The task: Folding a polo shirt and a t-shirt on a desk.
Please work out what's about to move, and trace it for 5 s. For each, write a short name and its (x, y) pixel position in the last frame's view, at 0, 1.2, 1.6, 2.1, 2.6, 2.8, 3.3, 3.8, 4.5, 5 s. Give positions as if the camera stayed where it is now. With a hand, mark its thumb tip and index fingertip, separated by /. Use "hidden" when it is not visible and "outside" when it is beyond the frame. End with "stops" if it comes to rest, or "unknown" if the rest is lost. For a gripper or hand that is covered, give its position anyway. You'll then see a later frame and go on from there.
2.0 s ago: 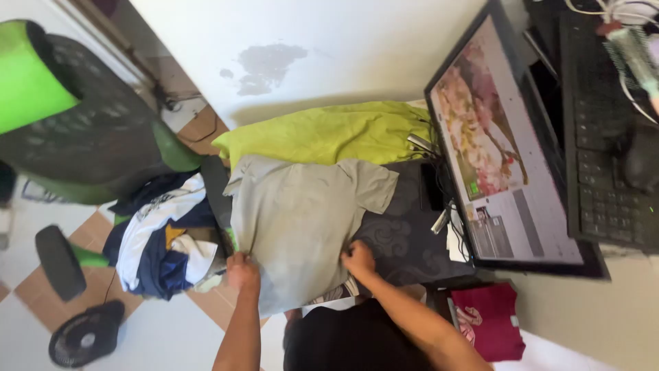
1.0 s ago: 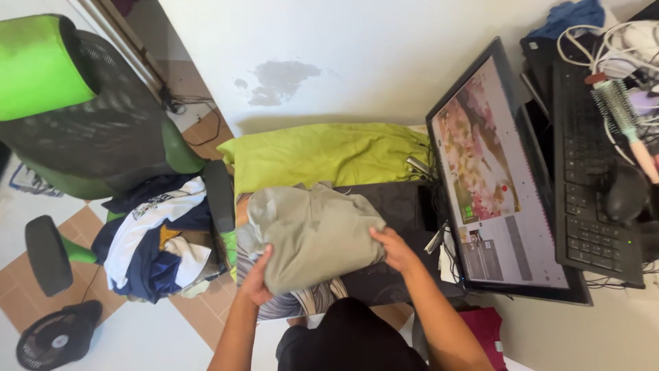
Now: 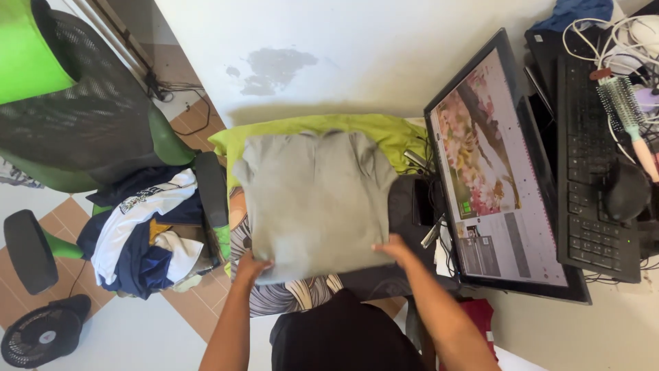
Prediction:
grey polo shirt: (314, 204) (313, 201) (319, 155) (317, 199) (317, 171) (324, 159) (317, 195) (317, 158) (310, 168) (312, 185)
left hand: (273, 259)/(264, 253) (247, 205)/(257, 199) (241, 185)/(235, 160) (263, 264)/(259, 264) (246, 200)/(244, 200) (225, 193)/(221, 180) (252, 256)/(251, 257) (220, 194)/(217, 182) (233, 192)/(232, 184) (247, 229)/(246, 229)
right hand: (371, 247)/(375, 240) (381, 180)/(364, 184) (412, 153)/(406, 143) (381, 259)/(383, 254) (401, 181)/(402, 191) (432, 166)/(429, 171) (397, 237)/(396, 240) (427, 179)/(423, 176) (395, 179)/(393, 177) (393, 218)/(390, 219)

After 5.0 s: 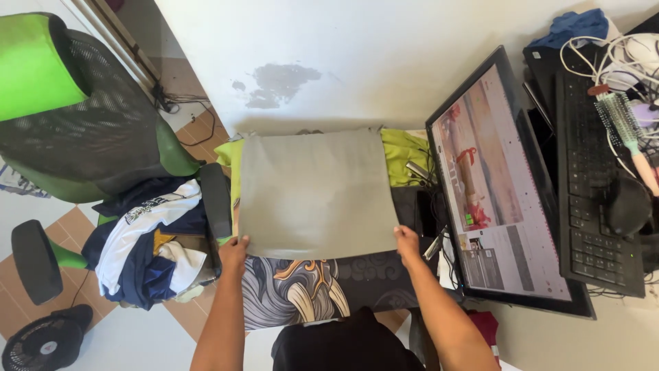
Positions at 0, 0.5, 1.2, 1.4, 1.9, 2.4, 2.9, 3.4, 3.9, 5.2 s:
grey polo shirt: (314, 192) (316, 164) (322, 207) (321, 206) (321, 207) (323, 200) (323, 202) (325, 208) (323, 211) (325, 237)
left hand: (248, 235)/(246, 235) (232, 192)/(231, 186) (252, 277)/(244, 276) (254, 281)/(245, 280) (251, 296)/(239, 287) (301, 259)/(285, 236) (320, 241)/(309, 216) (260, 234)/(250, 230) (248, 262)/(250, 260) (314, 258)/(303, 234)
right hand: (395, 226)/(392, 227) (413, 181)/(408, 179) (404, 261)/(408, 262) (402, 266)/(407, 267) (404, 275)/(411, 268) (355, 252)/(362, 228) (346, 237)/(349, 213) (393, 222)/(398, 220) (406, 251)/(403, 240) (342, 254)/(347, 231)

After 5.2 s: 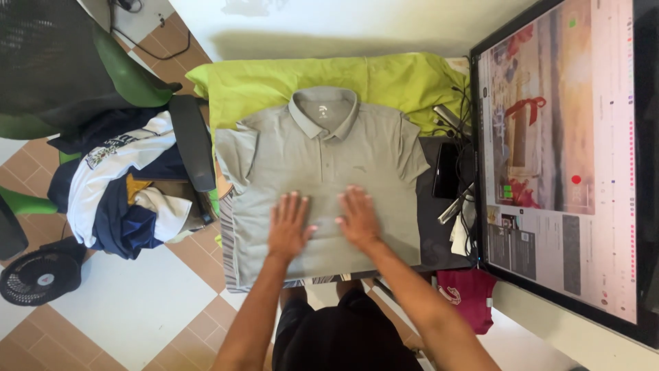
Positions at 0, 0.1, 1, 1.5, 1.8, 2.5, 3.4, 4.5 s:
grey polo shirt: (323, 198) (324, 194) (323, 193) (325, 200) (324, 217) (326, 214) (326, 211) (322, 216)
left hand: (311, 223)/(297, 195) (315, 219)/(304, 190) (246, 208)/(227, 202) (239, 214)/(229, 205) (239, 257)/(230, 246) (302, 203)/(294, 175) (285, 202)/(273, 175) (248, 232)/(246, 227)
right hand: (343, 215)/(350, 190) (336, 217)/(336, 190) (398, 193)/(418, 178) (415, 204)/(425, 185) (418, 238)/(419, 218) (361, 197)/(367, 170) (374, 199)/(383, 171) (400, 220)/(397, 220)

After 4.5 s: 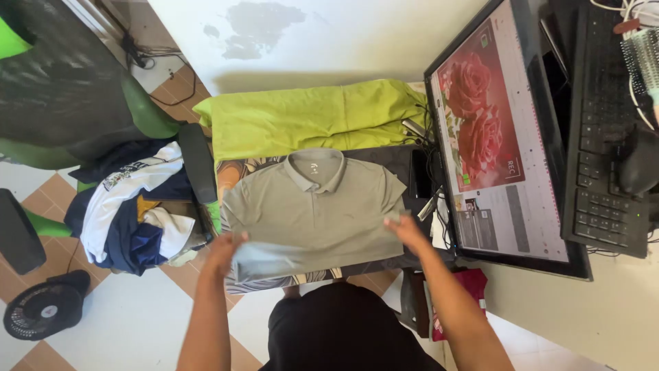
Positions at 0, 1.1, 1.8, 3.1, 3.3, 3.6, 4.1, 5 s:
grey polo shirt: (314, 222) (316, 200) (328, 193) (290, 95) (271, 100) (298, 144) (297, 146) (297, 162)
left hand: (249, 237)/(247, 236) (249, 241)/(241, 235) (330, 230)/(339, 193) (185, 114)/(180, 96) (207, 159)/(209, 150) (231, 212)/(236, 205) (215, 206)/(216, 195) (211, 248)/(223, 228)
right hand: (383, 221)/(382, 223) (391, 231)/(396, 229) (332, 223)/(328, 221) (424, 90)/(419, 72) (409, 138)/(397, 126) (395, 193)/(384, 189) (407, 187)/(398, 180) (404, 222)/(398, 218)

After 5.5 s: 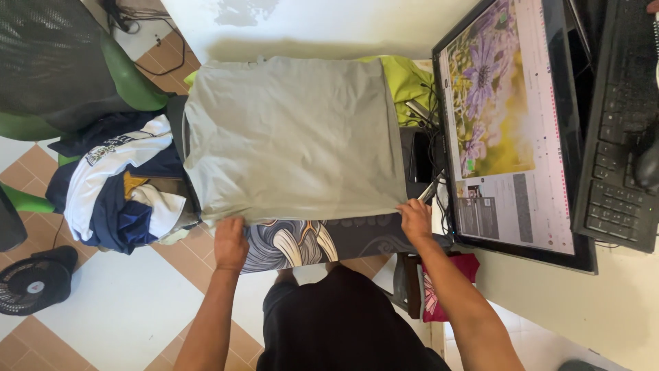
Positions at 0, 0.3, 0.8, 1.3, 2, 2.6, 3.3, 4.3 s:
grey polo shirt: (295, 140) (299, 153) (302, 170) (301, 156) (303, 164) (301, 175) (279, 175) (274, 173)
left hand: (243, 231)/(244, 219) (252, 253)/(251, 238) (242, 259)/(248, 251) (252, 188)/(249, 173) (252, 238)/(255, 232) (274, 222)/(270, 200) (181, 249)/(180, 248) (200, 244)/(198, 237)
right hand: (402, 209)/(396, 208) (407, 219)/(402, 218) (418, 237)/(413, 234) (407, 194)/(404, 180) (400, 224)/(392, 218) (391, 203)/(388, 187) (289, 226)/(284, 211) (226, 193)/(236, 185)

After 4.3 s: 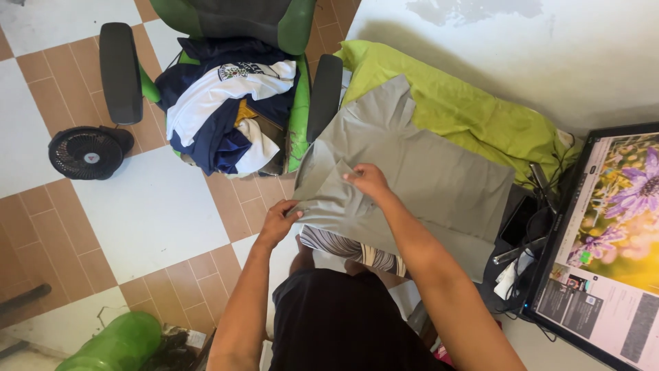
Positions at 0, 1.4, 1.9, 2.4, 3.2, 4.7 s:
grey polo shirt: (402, 185) (411, 199) (413, 198) (405, 202) (404, 205) (420, 192)
left hand: (301, 213)/(300, 204) (328, 204)/(333, 196) (317, 212)/(293, 205) (295, 218)/(289, 214) (290, 215)/(287, 212) (408, 197)/(415, 169)
right hand: (344, 177)/(352, 173) (422, 258)/(429, 243) (481, 273)/(497, 261) (471, 281)/(477, 283) (464, 302)/(478, 292) (452, 228)/(465, 215)

